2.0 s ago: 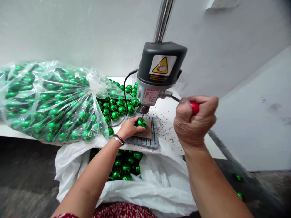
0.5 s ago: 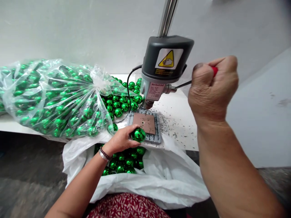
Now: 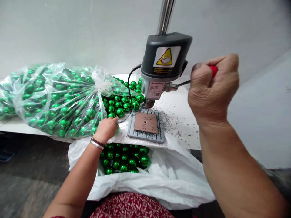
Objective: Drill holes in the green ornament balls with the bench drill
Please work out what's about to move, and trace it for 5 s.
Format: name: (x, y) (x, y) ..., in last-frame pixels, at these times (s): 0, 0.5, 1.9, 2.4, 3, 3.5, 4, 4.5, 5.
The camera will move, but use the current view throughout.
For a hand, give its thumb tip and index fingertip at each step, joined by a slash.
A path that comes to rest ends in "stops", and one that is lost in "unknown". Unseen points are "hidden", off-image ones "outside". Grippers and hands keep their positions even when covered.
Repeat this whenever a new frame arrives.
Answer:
drill feed lever with red knob: (212, 71) (211, 74) (207, 73) (209, 72) (209, 72) (211, 47) (209, 44) (212, 60) (203, 92)
green ornament ball: (115, 128) (121, 118) (141, 118) (142, 118) (144, 116) (144, 116) (147, 117) stops
left hand: (117, 125)/(120, 122) (123, 123)/(122, 113) (146, 119)/(142, 112) (146, 120)/(143, 113) (149, 120)/(143, 111) (148, 117)/(143, 111) (149, 123)/(145, 112) (151, 124)/(148, 114) (151, 124)/(148, 115)
right hand: (195, 65)/(197, 70) (195, 66)/(200, 71) (197, 61)/(198, 71) (197, 63)/(200, 71) (198, 65)/(201, 72) (199, 41)/(209, 50) (197, 39)/(211, 44) (195, 56)/(207, 59) (192, 85)/(195, 89)

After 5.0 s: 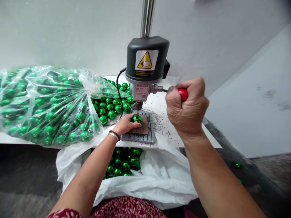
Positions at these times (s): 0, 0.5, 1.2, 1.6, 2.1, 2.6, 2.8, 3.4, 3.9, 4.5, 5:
drill feed lever with red knob: (182, 94) (178, 104) (176, 110) (188, 59) (188, 59) (189, 60) (189, 60) stops
green ornament ball: (137, 120) (137, 120) (137, 120) (133, 130) hidden hidden hidden hidden hidden hidden hidden
green ornament ball: (127, 108) (127, 108) (127, 108) (127, 108) (128, 105) (131, 113) (132, 118) (135, 120) stops
left hand: (141, 125)/(139, 116) (141, 125)/(139, 118) (142, 125)/(139, 117) (136, 131)/(134, 122) (131, 107)/(127, 105) (134, 112)/(132, 108) (134, 118)/(132, 114) (136, 126)/(137, 115) (135, 119)/(134, 117) (135, 118)/(133, 114) (137, 122)/(135, 115)
right hand: (173, 88)/(176, 92) (168, 97)/(171, 99) (167, 101)/(170, 101) (176, 54)/(178, 61) (175, 53)/(178, 63) (176, 54)/(179, 62) (175, 55)/(179, 62) (176, 56)/(182, 62) (177, 57)/(184, 63) (175, 57)/(184, 62) (175, 57)/(185, 62)

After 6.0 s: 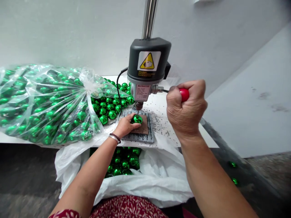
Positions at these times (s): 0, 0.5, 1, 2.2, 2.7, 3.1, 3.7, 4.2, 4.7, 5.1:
drill feed lever with red knob: (184, 94) (178, 105) (172, 115) (192, 69) (193, 70) (191, 72) (191, 73) (190, 73) (191, 75) (189, 86)
green ornament ball: hidden hidden hidden (134, 100) (131, 116) (130, 123) (130, 121) (133, 119) (137, 121) (138, 120)
left hand: (140, 125)/(137, 114) (140, 125)/(137, 114) (140, 125)/(137, 115) (134, 103)/(135, 97) (132, 118)/(131, 111) (131, 127)/(131, 117) (133, 123)/(129, 115) (135, 123)/(132, 113) (140, 124)/(139, 114) (140, 124)/(138, 116)
right hand: (174, 88)/(176, 91) (170, 99)/(172, 101) (164, 107)/(169, 108) (175, 65)/(181, 71) (177, 67)/(183, 71) (176, 66)/(181, 72) (177, 65)/(182, 72) (174, 68)/(181, 72) (177, 69)/(182, 75) (177, 82)/(180, 85)

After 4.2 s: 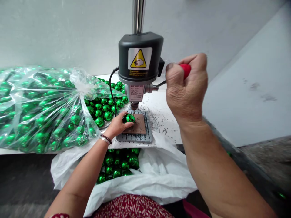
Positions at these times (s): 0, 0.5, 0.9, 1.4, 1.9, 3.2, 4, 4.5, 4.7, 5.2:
drill feed lever with red knob: (185, 70) (186, 73) (184, 84) (180, 96) (174, 107) (185, 66) (185, 69) (185, 69) stops
green ornament ball: (130, 119) (134, 121) (135, 120) (134, 121) (135, 120) (116, 177) hidden hidden hidden hidden
green ornament ball: (108, 116) (108, 116) (108, 116) (108, 116) (108, 116) (107, 113) (126, 122) (127, 120) (128, 120) (132, 120)
left hand: (132, 123)/(129, 114) (136, 124)/(135, 114) (137, 124)/(135, 116) (137, 124)/(135, 117) (137, 124)/(135, 116) (109, 118)/(110, 112) (128, 125)/(128, 116) (129, 123)/(128, 114) (131, 124)/(127, 114) (133, 125)/(134, 114)
right hand: (167, 65)/(175, 70) (170, 66)/(176, 73) (171, 80)/(174, 83) (168, 89)/(173, 93) (164, 100)/(168, 102) (170, 61)/(174, 67) (169, 56)/(175, 69) (173, 60)/(176, 70) (174, 59)/(177, 70) (175, 62)/(177, 71)

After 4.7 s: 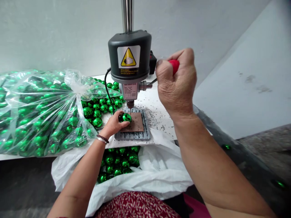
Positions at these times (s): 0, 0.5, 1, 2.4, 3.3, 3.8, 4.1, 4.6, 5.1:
drill feed lever with red knob: (173, 66) (173, 68) (173, 71) (172, 80) (165, 107) (173, 69) (174, 69) (174, 71) (173, 74)
green ornament ball: (126, 119) (129, 119) (131, 119) (132, 119) (132, 119) (130, 123) (119, 151) hidden hidden
green ornament ball: (97, 123) (97, 123) (97, 123) (97, 123) (97, 123) (97, 123) (102, 121) (111, 116) (124, 119)
left hand: (128, 123)/(125, 113) (131, 124)/(131, 113) (133, 124)/(132, 114) (134, 124)/(131, 112) (134, 125)/(132, 113) (132, 130)/(132, 119) (106, 120)/(107, 116) (114, 119)/(112, 111) (126, 124)/(124, 112)
right hand: (163, 57)/(167, 67) (164, 59)/(167, 68) (161, 65)/(167, 71) (159, 73)/(166, 77) (155, 103)/(158, 103) (158, 64)/(165, 68) (159, 68)/(164, 71) stops

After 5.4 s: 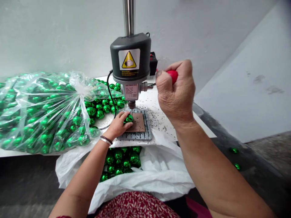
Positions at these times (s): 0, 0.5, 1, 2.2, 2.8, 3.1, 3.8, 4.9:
drill feed lever with red knob: (172, 76) (172, 76) (172, 78) (169, 97) (164, 111) (173, 65) (173, 70) (172, 75)
green ornament ball: (94, 131) (94, 131) (94, 131) (94, 131) (94, 131) (94, 131) (92, 130) (122, 120)
left hand: (130, 123)/(130, 113) (131, 121)/(128, 112) (135, 123)/(134, 113) (136, 124)/(134, 114) (136, 124)/(135, 117) (135, 127)/(134, 117) (94, 133)/(97, 131) (118, 117)/(125, 115)
right hand: (159, 70)/(163, 74) (159, 71)/(164, 74) (159, 71)/(163, 75) (159, 91)/(162, 94) (155, 105)/(158, 106) (161, 65)/(165, 68) (158, 69)/(165, 70) (160, 68)/(163, 74)

